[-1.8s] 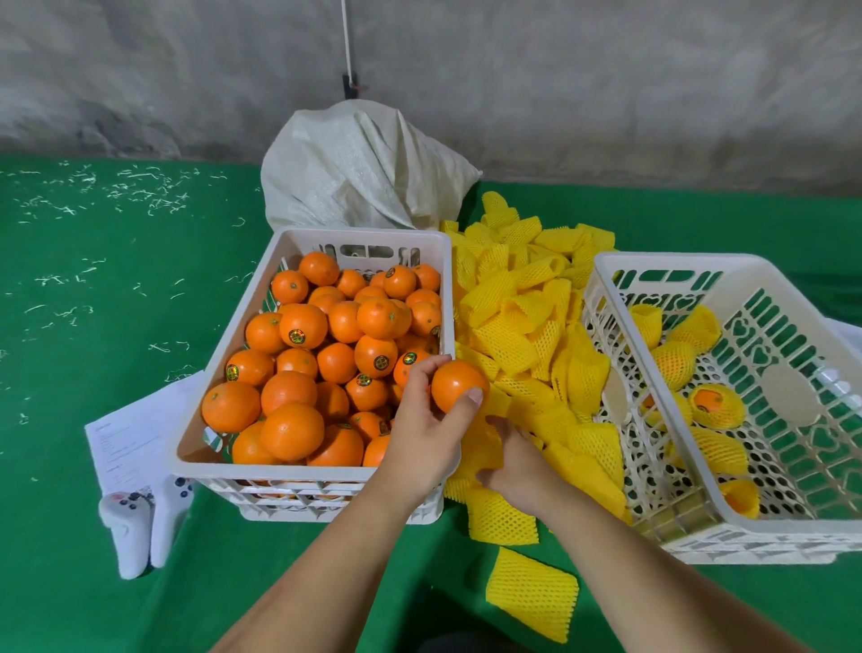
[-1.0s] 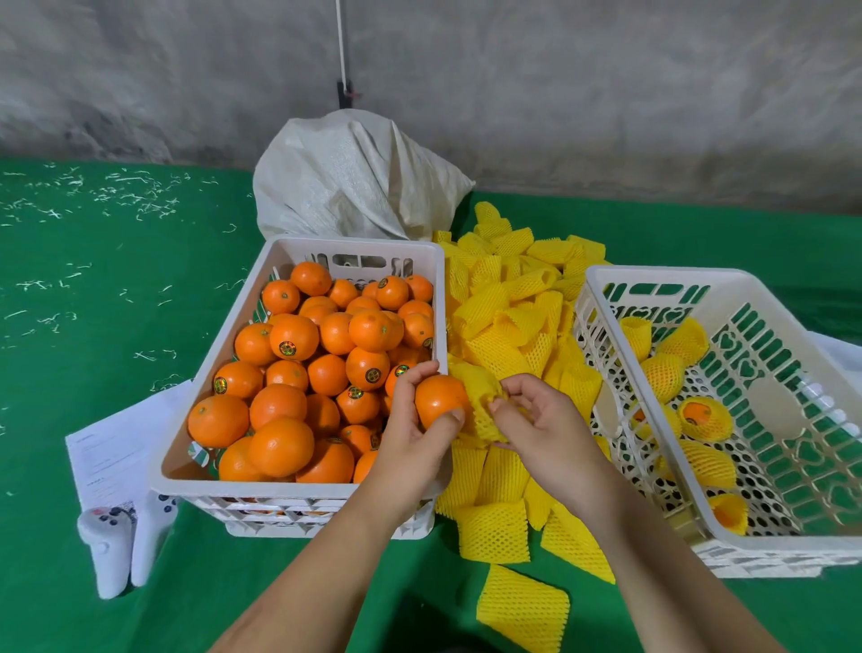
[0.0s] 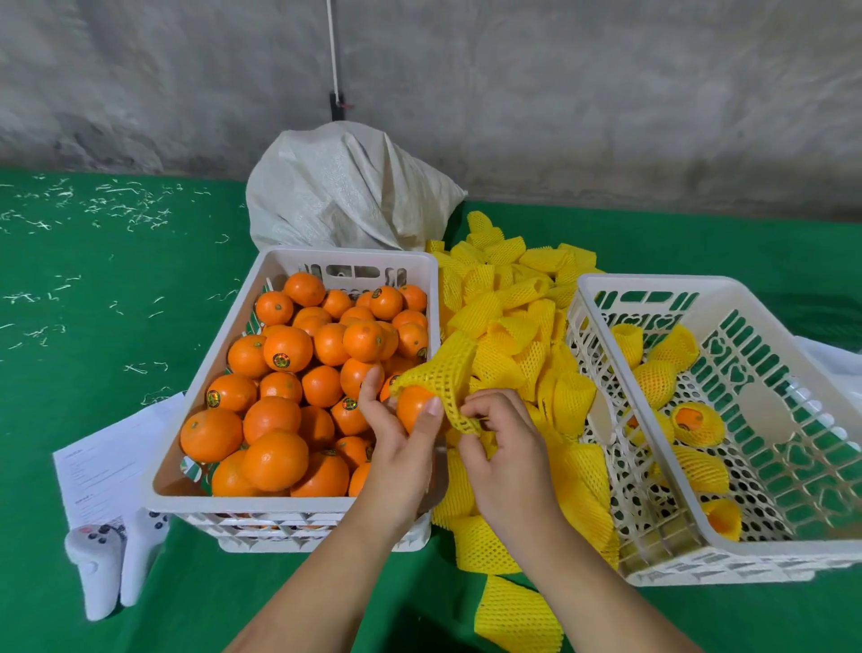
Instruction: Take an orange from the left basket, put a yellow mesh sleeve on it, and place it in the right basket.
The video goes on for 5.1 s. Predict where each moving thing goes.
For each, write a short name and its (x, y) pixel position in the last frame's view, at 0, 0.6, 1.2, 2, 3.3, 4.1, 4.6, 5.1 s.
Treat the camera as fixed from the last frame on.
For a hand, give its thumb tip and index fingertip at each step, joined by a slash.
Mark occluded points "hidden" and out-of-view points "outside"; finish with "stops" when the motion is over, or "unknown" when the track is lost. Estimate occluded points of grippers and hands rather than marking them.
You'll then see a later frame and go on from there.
orange: (419, 407) (436, 403) (446, 412) (445, 410) (706, 390) stops
yellow mesh sleeve: (444, 377) (452, 383) (452, 393) (447, 410) (706, 390) stops
orange: hidden hidden hidden hidden (411, 441) (446, 403) (445, 414) (457, 439)
left hand: (444, 402)/(390, 367) (462, 413)/(430, 388) (476, 418)/(449, 380) (441, 412)/(435, 388) (417, 473)/(415, 388) (463, 417)/(434, 367) (451, 420)/(449, 382) (465, 434)/(471, 410)
right hand: (469, 433)/(460, 413) (474, 422)/(468, 401) (471, 399)/(472, 376) (463, 402)/(447, 386) (602, 376)/(662, 342) (488, 388)/(499, 372) (481, 393)/(490, 378) (477, 401)/(487, 381)

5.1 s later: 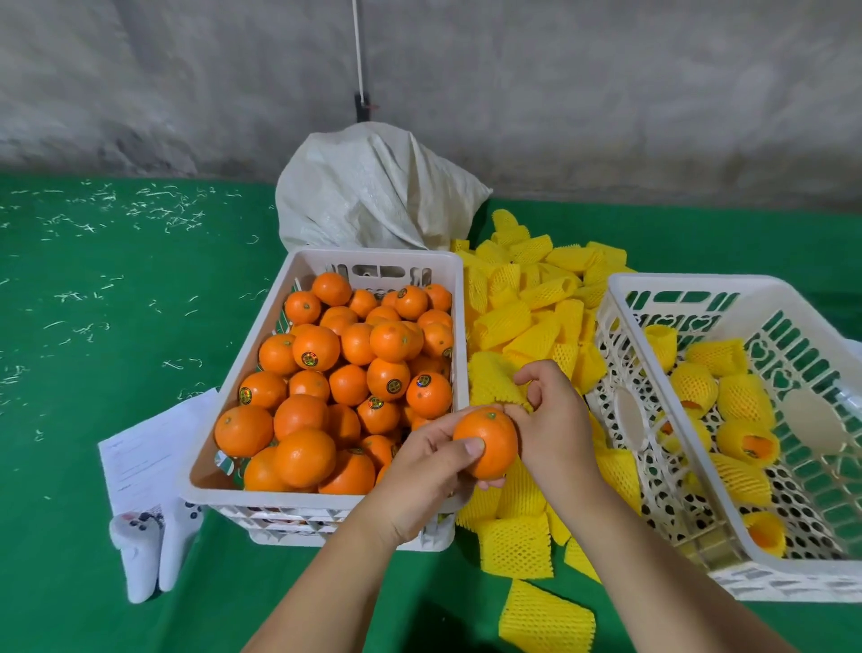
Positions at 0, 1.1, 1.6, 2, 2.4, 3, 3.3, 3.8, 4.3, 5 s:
orange: (485, 442) (474, 418) (461, 412) (472, 406) (470, 408) (551, 420) (635, 409) (714, 402) stops
yellow mesh sleeve: (496, 381) (482, 372) (473, 383) (487, 397) (473, 401) (556, 417) (639, 404) (716, 401) stops
orange: (428, 393) (428, 393) (428, 393) (428, 393) (428, 393) (428, 393) (428, 393) (434, 393) (428, 411) (530, 418)
yellow mesh sleeve: hidden hidden hidden hidden hidden hidden hidden hidden (542, 421) (561, 417)
left hand: (494, 437)/(498, 413) (479, 414)/(463, 376) (463, 399)/(455, 381) (467, 424)/(470, 398) (484, 434)/(471, 392) (542, 453)/(514, 392) (589, 461)/(574, 392) (429, 434)/(425, 378) (443, 425)/(420, 380) (548, 425)/(524, 386)
right hand: (505, 403)/(515, 383) (518, 407)/(503, 386) (492, 433)/(490, 411) (503, 445)/(497, 426) (516, 437)/(513, 417) (568, 486)/(579, 476) (594, 438)/(623, 380) (577, 435)/(565, 397) (542, 419)/(537, 402) (574, 416)/(576, 416)

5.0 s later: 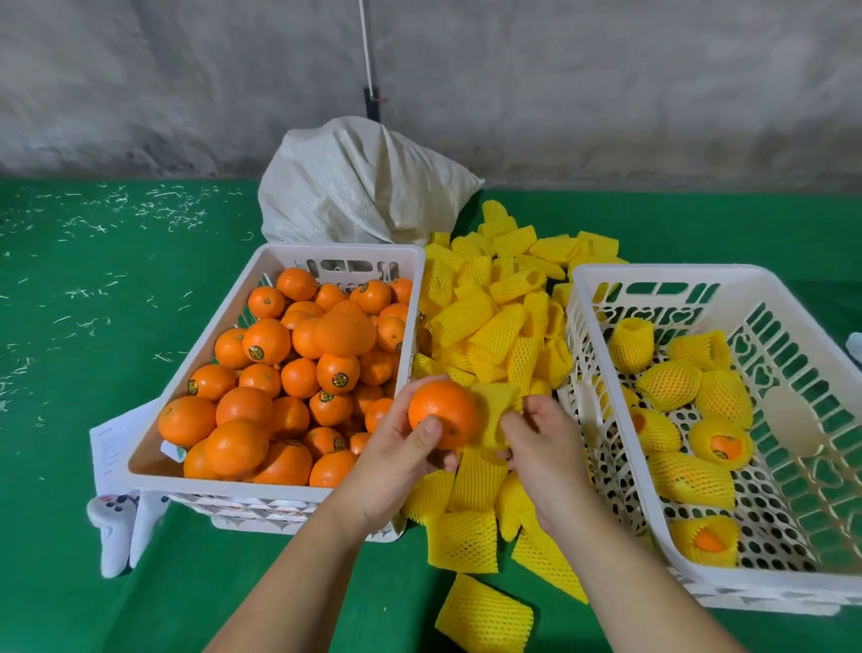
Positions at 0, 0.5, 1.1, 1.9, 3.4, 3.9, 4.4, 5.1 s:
orange: (443, 412) (435, 406) (428, 406) (437, 403) (632, 340) (640, 369) stops
yellow mesh sleeve: (493, 412) (475, 375) (448, 376) (450, 384) (625, 338) (638, 372) stops
yellow mesh sleeve: hidden hidden hidden hidden hidden hidden (517, 353) (484, 427)
left hand: (441, 419)/(447, 381) (451, 411)/(444, 382) (463, 415)/(434, 370) (456, 414)/(437, 388) (414, 379)/(395, 346) (396, 412)/(390, 389) (388, 424)/(382, 394) (398, 401)/(364, 354)
right hand: (500, 411)/(501, 411) (485, 391)/(481, 381) (471, 414)/(463, 403) (479, 431)/(482, 404) (632, 357)/(644, 347) (520, 389)/(516, 368) (521, 348)/(524, 329) (506, 416)/(514, 388)

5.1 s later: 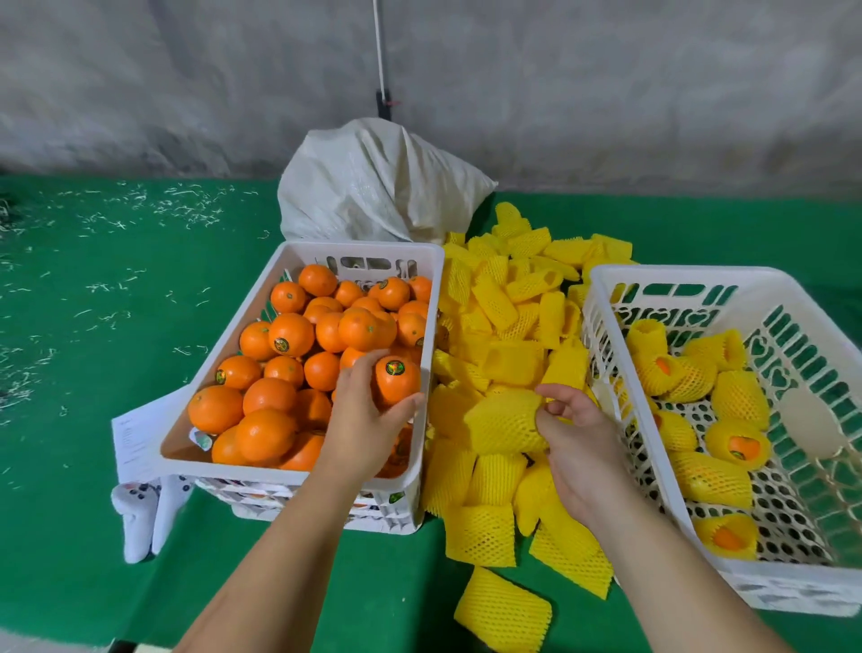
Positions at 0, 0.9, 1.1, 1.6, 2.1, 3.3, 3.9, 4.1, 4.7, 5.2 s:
orange: (396, 378) (426, 422) (430, 428) (435, 437) (417, 411) (397, 391) (414, 395) (431, 394) (406, 382) (421, 379)
yellow mesh sleeve: (506, 420) (458, 389) (466, 384) (474, 387) (462, 365) (426, 372) (422, 384) (433, 382) (409, 377) (423, 384)
left hand: (423, 393)/(390, 347) (454, 430)/(451, 376) (426, 392)/(453, 374) (441, 421)/(454, 380) (428, 410)/(430, 379) (416, 399)/(408, 359) (426, 405)/(420, 372) (441, 414)/(428, 372) (410, 394)/(416, 370) (423, 422)/(410, 365)
right hand: (528, 410)/(537, 383) (474, 399)/(473, 382) (477, 395)/(478, 392) (479, 386)/(489, 389) (468, 396)/(467, 387) (444, 425)/(430, 403) (443, 430)/(438, 392) (465, 411)/(451, 376) (443, 426)/(444, 414) (435, 447)/(444, 428)

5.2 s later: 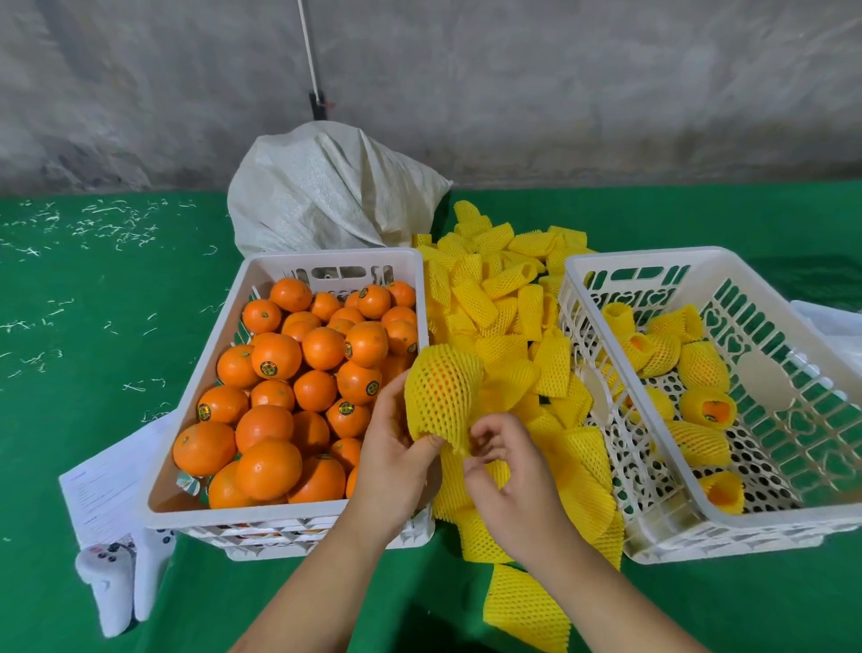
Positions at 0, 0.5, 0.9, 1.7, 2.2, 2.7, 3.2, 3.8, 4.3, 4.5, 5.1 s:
orange: (442, 388) (615, 361) (746, 333) (760, 447) stops
yellow mesh sleeve: (443, 393) (615, 357) (743, 332) (765, 448) stops
orange with sticker: (358, 381) (358, 381) (382, 384) (449, 391) (473, 416) (451, 411) (452, 403) (456, 397) (463, 394) (456, 396) (501, 409)
yellow mesh sleeve: hidden hidden hidden (466, 362) (485, 384) (476, 375) (476, 376) (471, 370) (470, 377) (460, 387) (502, 410)
left hand: (441, 431)/(421, 374) (450, 414)/(446, 373) (384, 386)/(395, 342) (459, 402)/(442, 369) (478, 423)/(475, 389) (473, 418)/(440, 368) (459, 401)/(446, 378) (474, 405)/(447, 368) (481, 411)/(451, 372) (478, 424)/(442, 385) (500, 458)/(472, 379)
right hand: (465, 455)/(470, 434) (592, 372)/(622, 353) (595, 401)/(616, 350) (474, 386)/(487, 359) (496, 396)/(490, 378) (501, 405)/(493, 397) (497, 419)/(483, 406) (506, 408)/(491, 390) (509, 402)/(490, 382) (492, 423)/(475, 407) (480, 421)/(494, 374)

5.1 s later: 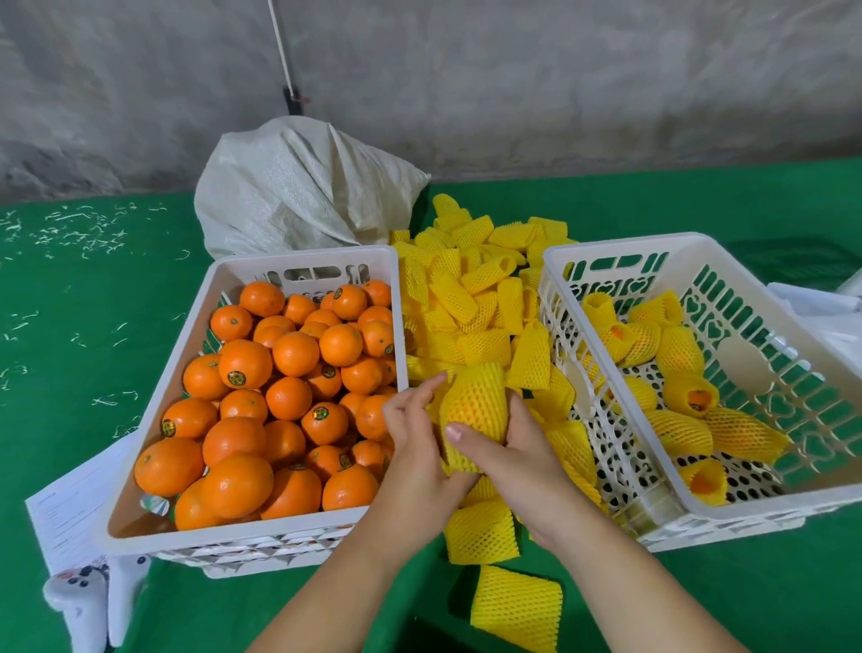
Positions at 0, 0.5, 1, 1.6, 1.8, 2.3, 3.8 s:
orange with sticker: (474, 412) (641, 363) stops
yellow mesh sleeve: (474, 413) (641, 360) stops
orange: (374, 416) (374, 416) (365, 411) (366, 407) (371, 411) (400, 436) (407, 414)
yellow mesh sleeve: hidden hidden (473, 440) (438, 387) (455, 400) (454, 376) (432, 379)
left hand: (478, 461)/(445, 381) (388, 445)/(368, 385) (392, 430)/(364, 384) (423, 411)/(385, 366) (419, 416)/(399, 372) (425, 430)/(444, 401) (448, 418)/(417, 374)
right hand: (451, 426)/(468, 375) (537, 412)/(538, 379) (490, 419)/(478, 411) (464, 391)/(470, 384) (453, 417)/(480, 367) (454, 386)/(473, 380) (470, 410)/(462, 390)

